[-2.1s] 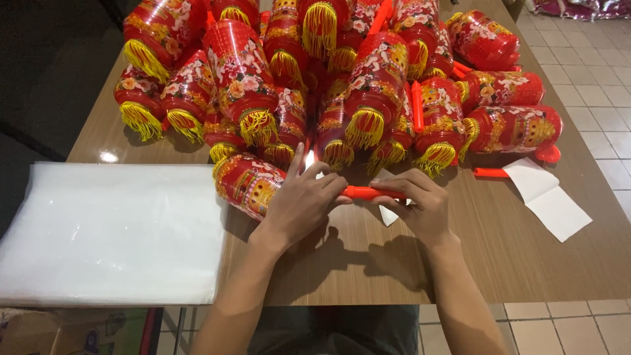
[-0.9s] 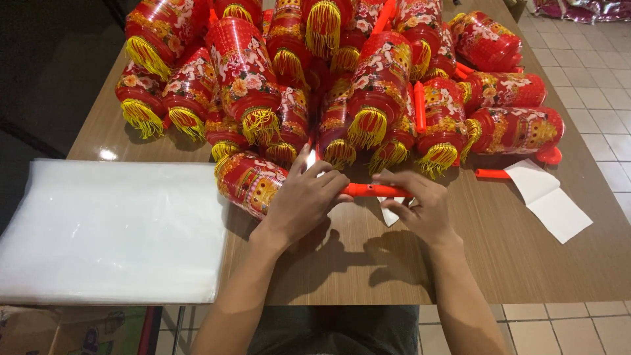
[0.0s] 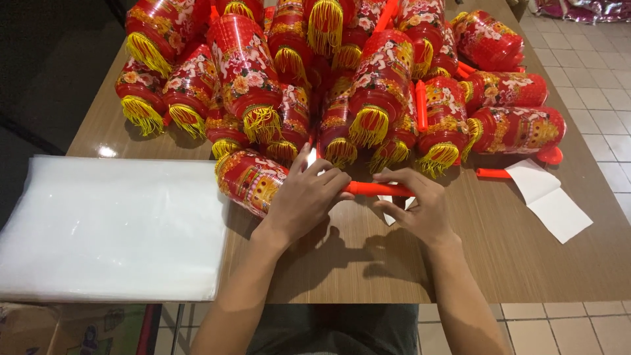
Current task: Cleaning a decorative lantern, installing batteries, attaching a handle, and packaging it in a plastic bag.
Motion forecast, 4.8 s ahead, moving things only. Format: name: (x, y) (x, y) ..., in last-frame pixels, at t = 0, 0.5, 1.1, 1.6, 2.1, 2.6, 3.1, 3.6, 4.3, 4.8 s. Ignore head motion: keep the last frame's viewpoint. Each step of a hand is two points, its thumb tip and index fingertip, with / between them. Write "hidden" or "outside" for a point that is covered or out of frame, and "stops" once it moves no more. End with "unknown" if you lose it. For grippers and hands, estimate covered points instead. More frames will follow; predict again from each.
red plastic lantern handle: (380, 189) (379, 190) (378, 191) (379, 190) (381, 193) (373, 188) (355, 181) (350, 170) (338, 157) (339, 158)
blue and white battery: hidden hidden hidden hidden hidden hidden hidden hidden (370, 220) (384, 202)
left hand: (354, 197)/(346, 183) (353, 198)/(346, 183) (354, 198)/(346, 183) (353, 198)/(346, 183) (353, 197)/(345, 184) (351, 216)/(353, 178) (349, 186)/(350, 165) (344, 177)/(345, 161) (333, 167)/(327, 151) (333, 168)/(328, 153)
right hand: (369, 199)/(374, 179) (375, 192)/(378, 182) (375, 191)/(376, 184) (371, 194)/(374, 183) (370, 193)/(377, 187) (367, 194)/(380, 169) (376, 176)/(361, 172) (386, 171)/(379, 163) (349, 232)/(348, 225) (365, 208)/(366, 198)

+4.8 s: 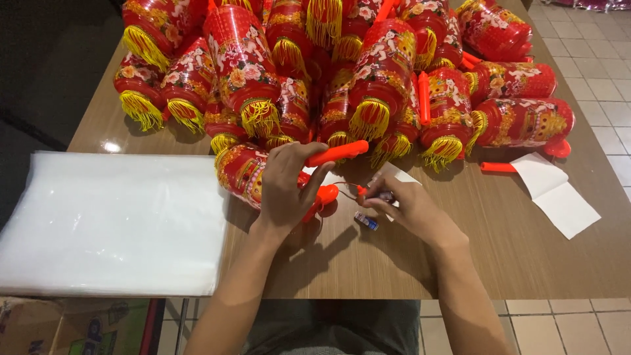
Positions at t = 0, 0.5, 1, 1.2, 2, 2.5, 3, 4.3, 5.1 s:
red plastic lantern handle: (337, 153) (338, 155) (347, 163) (368, 173) (399, 164) (384, 171) stops
blue and white battery: (385, 197) (379, 203) (375, 209) stops
left hand: (331, 163)/(327, 147) (333, 164)/(329, 150) (341, 174)/(337, 159) (354, 193)/(352, 176) (365, 174)/(373, 155) (358, 175)/(363, 159) (361, 177)/(364, 161) (353, 170)/(361, 156) (351, 170)/(359, 155)
right hand: (365, 204)/(366, 193) (360, 206)/(367, 180) (357, 218)/(362, 202) (364, 202)/(371, 183) (392, 168)/(399, 145) (386, 176)/(392, 162) (382, 176)/(388, 166) (383, 177)/(391, 165) (382, 182)/(397, 162)

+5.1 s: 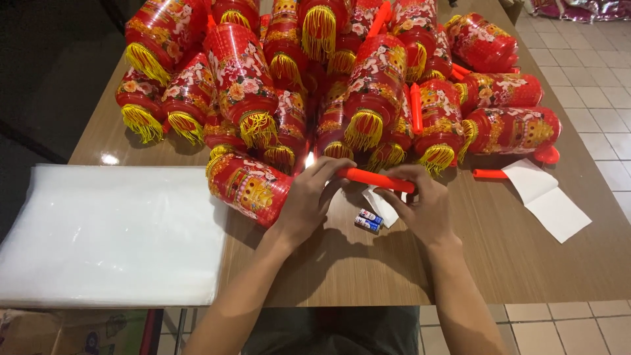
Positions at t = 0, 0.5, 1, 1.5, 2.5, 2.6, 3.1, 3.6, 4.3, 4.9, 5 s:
red lantern with yellow tassel: (250, 187) (250, 187) (250, 187) (250, 187) (259, 195) (257, 195) (311, 220) (315, 223) (376, 215) stops
red plastic lantern handle: (380, 180) (379, 182) (381, 183) (378, 185) (377, 180) (377, 177) (359, 223) (351, 225) (344, 265) stops
left hand: (347, 178)/(354, 164) (350, 182)/(356, 167) (351, 182)/(355, 167) (351, 186)/(355, 172) (264, 258)/(280, 175) (243, 226)/(276, 181) (311, 225)/(287, 199) (310, 202)/(289, 192) (254, 230)/(257, 215) (250, 199)/(252, 192) (249, 199)/(251, 194)
right hand: (377, 190)/(391, 171) (375, 189)/(386, 173) (374, 189)/(383, 175) (384, 182)/(379, 183) (402, 177)/(382, 182) (405, 173)/(384, 180) (355, 230)/(364, 207) (347, 233)/(350, 218) (353, 237)/(361, 215) (265, 216)/(267, 197) (273, 211)/(268, 196)

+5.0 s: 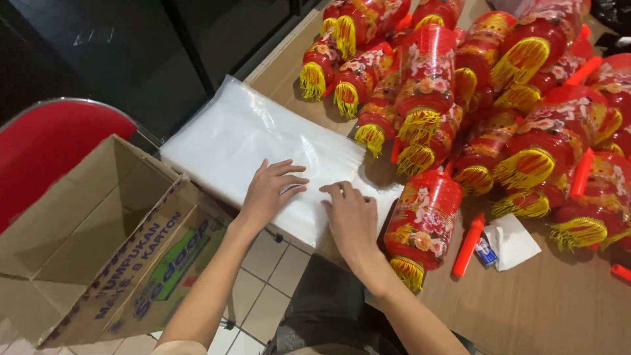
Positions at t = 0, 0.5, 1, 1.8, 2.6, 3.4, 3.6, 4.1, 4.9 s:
red lantern with yellow tassel: (423, 220) (423, 220) (367, 190) (369, 185) (353, 208) (342, 199) (351, 195) (338, 181) (350, 238)
red plastic lantern handle: (468, 247) (468, 247) (468, 247) (468, 247) (468, 247) (432, 193) (443, 182) (381, 194) (379, 269)
clear plastic bag: (276, 166) (252, 186) (238, 214) (298, 248) (330, 248) (331, 238) (339, 235) (348, 223) (361, 217)
left hand: (307, 189)/(309, 185) (264, 175)/(266, 170) (264, 203)/(268, 194) (342, 219)/(323, 147) (356, 234)/(363, 172) (345, 230)/(356, 163) (353, 231)/(362, 159) (346, 206)/(330, 140) (359, 161)/(323, 113)
right hand: (327, 202)/(324, 188) (377, 201)/(416, 165) (394, 172)/(394, 166) (373, 208)/(418, 182) (397, 211)/(400, 204) (456, 169)/(461, 153) (480, 155)/(487, 136) (446, 186)/(429, 147) (457, 142)/(423, 130)

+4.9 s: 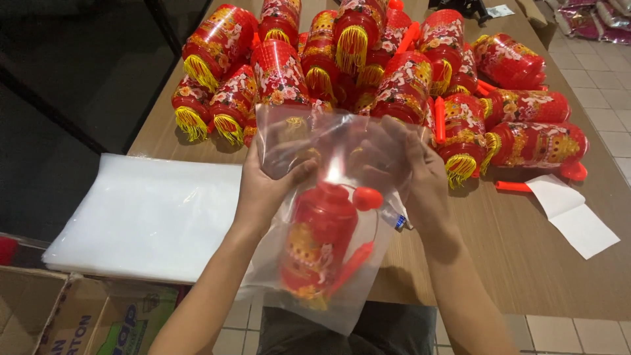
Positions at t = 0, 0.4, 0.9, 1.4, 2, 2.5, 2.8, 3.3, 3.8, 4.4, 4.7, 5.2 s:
red lantern with yellow tassel: (318, 240) (335, 234) (344, 227) (351, 215) (360, 214) (354, 209) (350, 221) (353, 228) (356, 233) stops
red plastic lantern handle: (350, 268) (370, 257) (373, 250) (385, 235) (394, 236) (390, 233) (387, 242) (386, 252) (387, 258) (382, 264) (386, 262) (385, 260)
clear plastic bag: (325, 217) (338, 212) (331, 196) (357, 190) (365, 187) (374, 182) (361, 191) (355, 195) (356, 199) (362, 201) (356, 214) (354, 225)
left hand: (314, 161)/(279, 114) (326, 181)/(321, 168) (310, 162)/(312, 162) (316, 189)/(314, 178) (311, 185)/(304, 176) (320, 184)/(314, 169) (328, 178)/(324, 172) (342, 177)/(335, 172) (329, 169)/(328, 168) (321, 172)/(326, 162) (321, 171)/(323, 158) (326, 170)/(330, 160)
right hand: (415, 133)/(384, 122) (410, 110)/(383, 113) (379, 176)/(375, 167) (412, 166)/(403, 164) (424, 168)/(414, 165) (428, 165)/(412, 164) (408, 170)/(398, 172) (388, 169)/(390, 166) (398, 168)/(396, 161) (404, 177)/(397, 161) (412, 181)/(404, 165) (412, 180)/(406, 178)

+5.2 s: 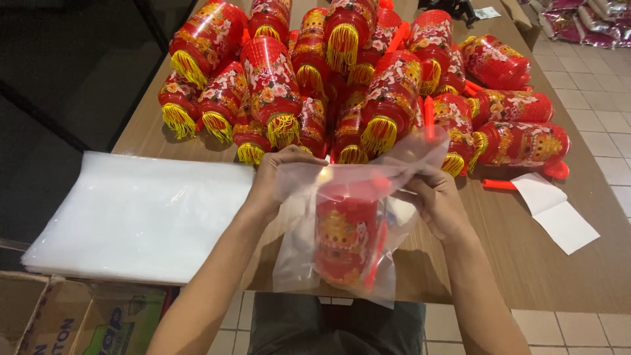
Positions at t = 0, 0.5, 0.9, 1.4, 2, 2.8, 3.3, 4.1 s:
clear plastic bag: (345, 222) (354, 228) (352, 234) (350, 235) (351, 232) stops
left hand: (318, 167)/(321, 157) (312, 177)/(320, 170) (292, 184)/(306, 190) (311, 209)/(294, 177) (304, 221)/(307, 204) (277, 194)/(291, 195) (302, 190)/(300, 186) (292, 197)/(290, 179)
right hand: (403, 177)/(397, 175) (412, 196)/(412, 198) (472, 169)/(434, 203) (397, 217)/(406, 195) (403, 211)/(396, 194) stops

